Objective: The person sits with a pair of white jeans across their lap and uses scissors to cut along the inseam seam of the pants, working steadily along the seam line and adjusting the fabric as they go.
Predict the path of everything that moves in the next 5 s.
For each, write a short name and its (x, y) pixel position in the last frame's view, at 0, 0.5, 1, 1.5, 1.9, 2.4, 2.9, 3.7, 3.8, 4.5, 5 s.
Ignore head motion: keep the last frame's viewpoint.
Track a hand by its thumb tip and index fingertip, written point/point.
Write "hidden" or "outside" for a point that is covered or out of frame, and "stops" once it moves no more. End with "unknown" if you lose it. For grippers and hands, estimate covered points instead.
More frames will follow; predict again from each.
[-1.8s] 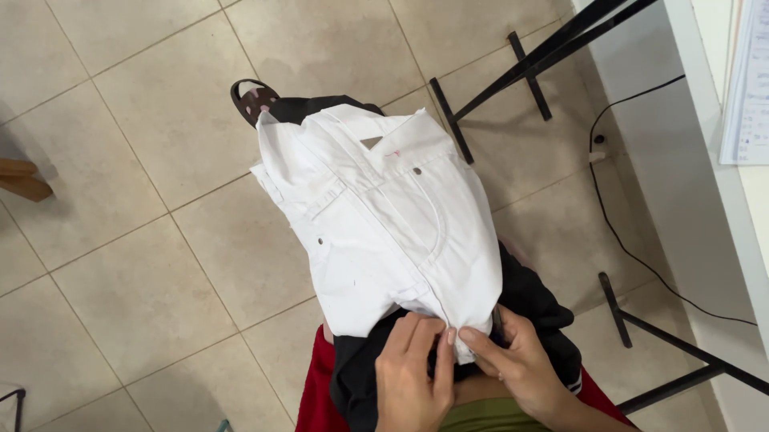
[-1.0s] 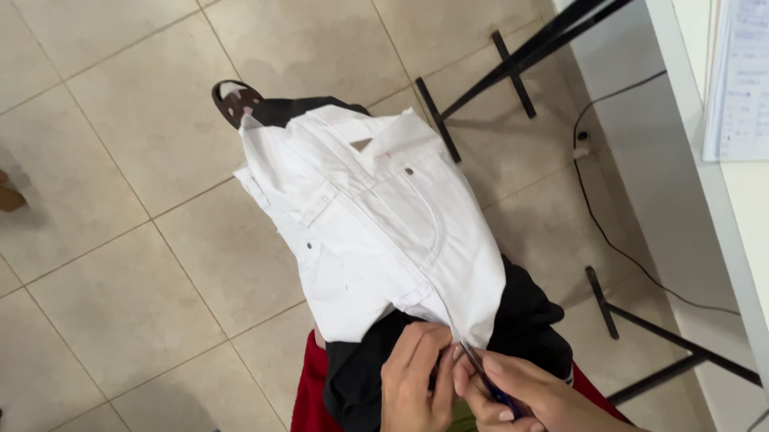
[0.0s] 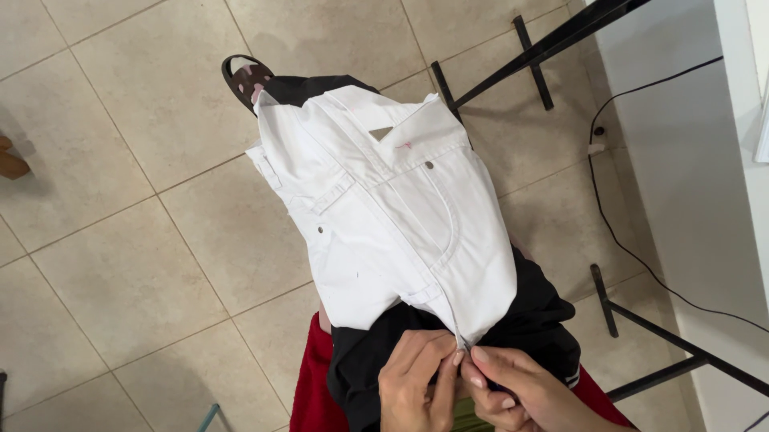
small dark-handled scissors: (483, 371) (482, 369) (481, 365) (496, 325) (510, 329) (507, 315) (525, 305) (480, 325) (478, 324) (467, 324) (501, 345)
left hand: (457, 349)/(464, 346) (457, 348)/(464, 346) (458, 346)/(466, 345) (452, 336)/(450, 343) (406, 329)/(419, 349) (450, 308)/(440, 306) (443, 310)/(440, 333) (449, 310)/(462, 333) (448, 310)/(456, 334) (442, 314)/(431, 339) (436, 317)/(437, 341)
right hand: (479, 348)/(482, 386) (477, 348)/(488, 389) (478, 342)/(489, 385) (456, 324)/(461, 325) (493, 296)/(496, 301) (473, 315)/(472, 327) (498, 296)/(505, 307) (483, 307)/(466, 338) (478, 306)/(466, 338) (462, 308)/(473, 339) (468, 362)/(490, 367)

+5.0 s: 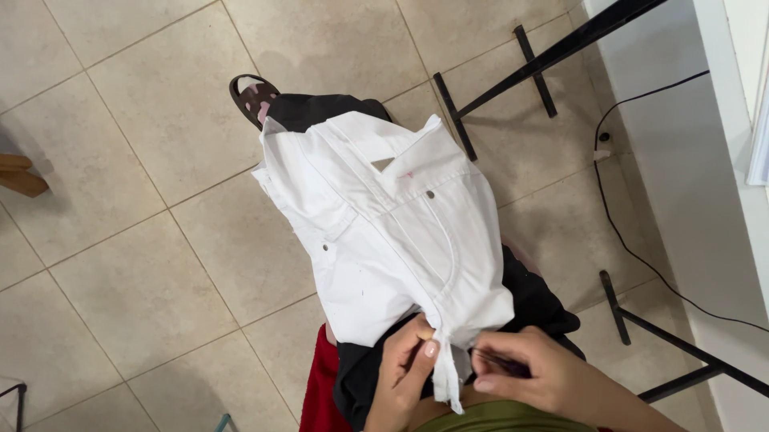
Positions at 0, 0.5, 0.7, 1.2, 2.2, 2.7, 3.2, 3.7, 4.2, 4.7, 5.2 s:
white jeans: (384, 234) (382, 235) (384, 233) (364, 240) (370, 239) (364, 243) (367, 238) (377, 231) (377, 230) stops
small dark-handled scissors: (502, 364) (471, 353) (506, 330) (520, 277) (533, 337) (477, 366) (477, 326) (482, 317) (491, 335) (489, 372) (491, 378)
left hand: (435, 339)/(437, 362) (422, 328)/(420, 354) (480, 379)/(418, 319) (407, 343)/(413, 328) (440, 336)/(425, 304) (438, 361)/(398, 302) (422, 343)/(419, 327) (429, 343)/(409, 353) (439, 344)/(453, 358) (458, 346)/(470, 352) (456, 357)/(465, 360)
right hand: (470, 382)/(492, 386) (460, 332)/(451, 326) (468, 314)/(461, 301) (471, 266)/(475, 272) (483, 329)/(482, 325) (461, 330)/(441, 346) (443, 323)/(442, 321) (460, 320)/(462, 321) (467, 327)/(471, 339) (490, 354)/(478, 391) (485, 357)/(489, 398)

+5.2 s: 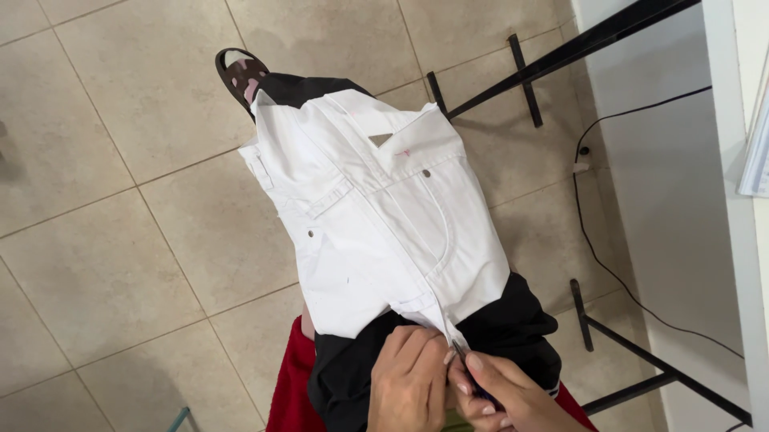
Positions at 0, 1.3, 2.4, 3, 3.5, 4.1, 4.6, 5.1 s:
small dark-handled scissors: (471, 376) (481, 347) (491, 331) (469, 362) (466, 353) (467, 357) (478, 335) (489, 331)
left hand: (442, 352)/(449, 356) (442, 359)/(450, 369) (453, 336)/(465, 335) (458, 339)/(467, 340) (456, 341)/(466, 344) (458, 340)/(466, 346) (452, 345)/(457, 361) (442, 339)/(450, 357)
right hand: (466, 355)/(467, 396) (444, 358)/(451, 348) (466, 328)/(465, 339) (464, 372)/(442, 367) (461, 360)/(459, 383) (467, 361)/(449, 385) (439, 345)/(452, 343) (460, 322)/(466, 339)

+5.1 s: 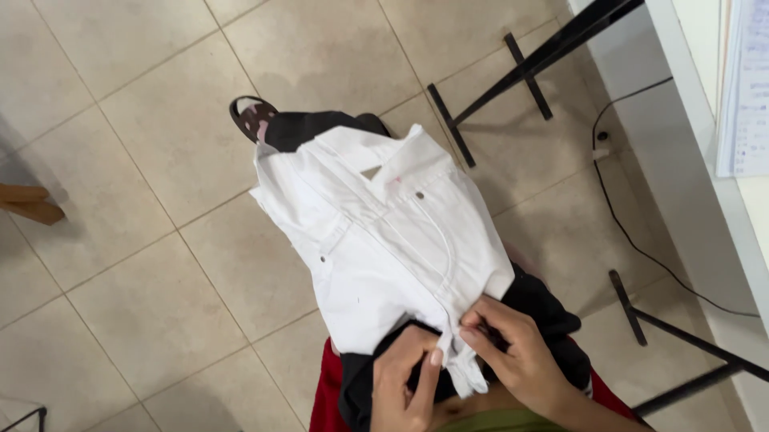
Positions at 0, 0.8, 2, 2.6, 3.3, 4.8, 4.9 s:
small dark-handled scissors: (490, 335) (475, 376) (477, 362) (474, 333) (482, 344) (471, 360) (470, 360)
left hand: (438, 346)/(451, 363) (449, 337)/(455, 349) (449, 344)/(458, 350) (439, 343)/(446, 360) (449, 333)/(440, 353) (451, 339)/(461, 351) (449, 342)/(459, 352)
right hand: (461, 328)/(470, 344) (463, 387)/(470, 407) (474, 356)/(487, 390) (446, 336)/(466, 351) (461, 345)/(457, 345) (474, 352)/(477, 387) (472, 351)/(476, 387)

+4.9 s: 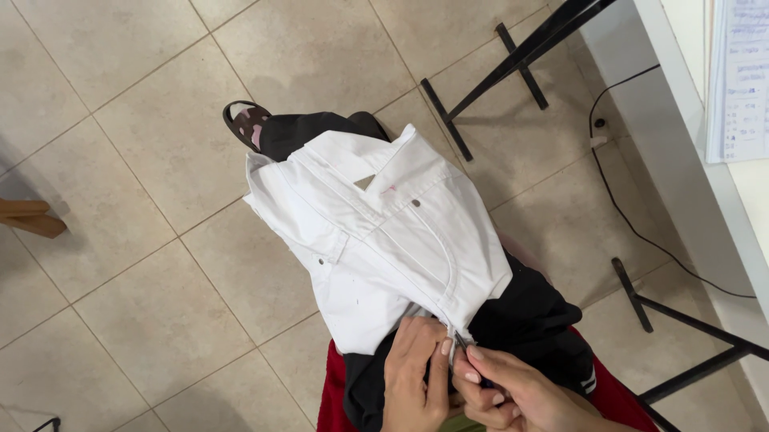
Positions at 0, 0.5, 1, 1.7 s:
white jeans: (379, 241) (373, 243) (374, 245) (400, 269)
small dark-handled scissors: (469, 356) (480, 323) (498, 322) (523, 337)
left hand: (443, 339)/(455, 349) (435, 342)/(449, 353) (428, 343)/(437, 366) (484, 366)/(461, 368)
right hand: (470, 347)/(475, 382) (449, 326)/(464, 339) (472, 322)/(471, 333) (487, 354)/(525, 361)

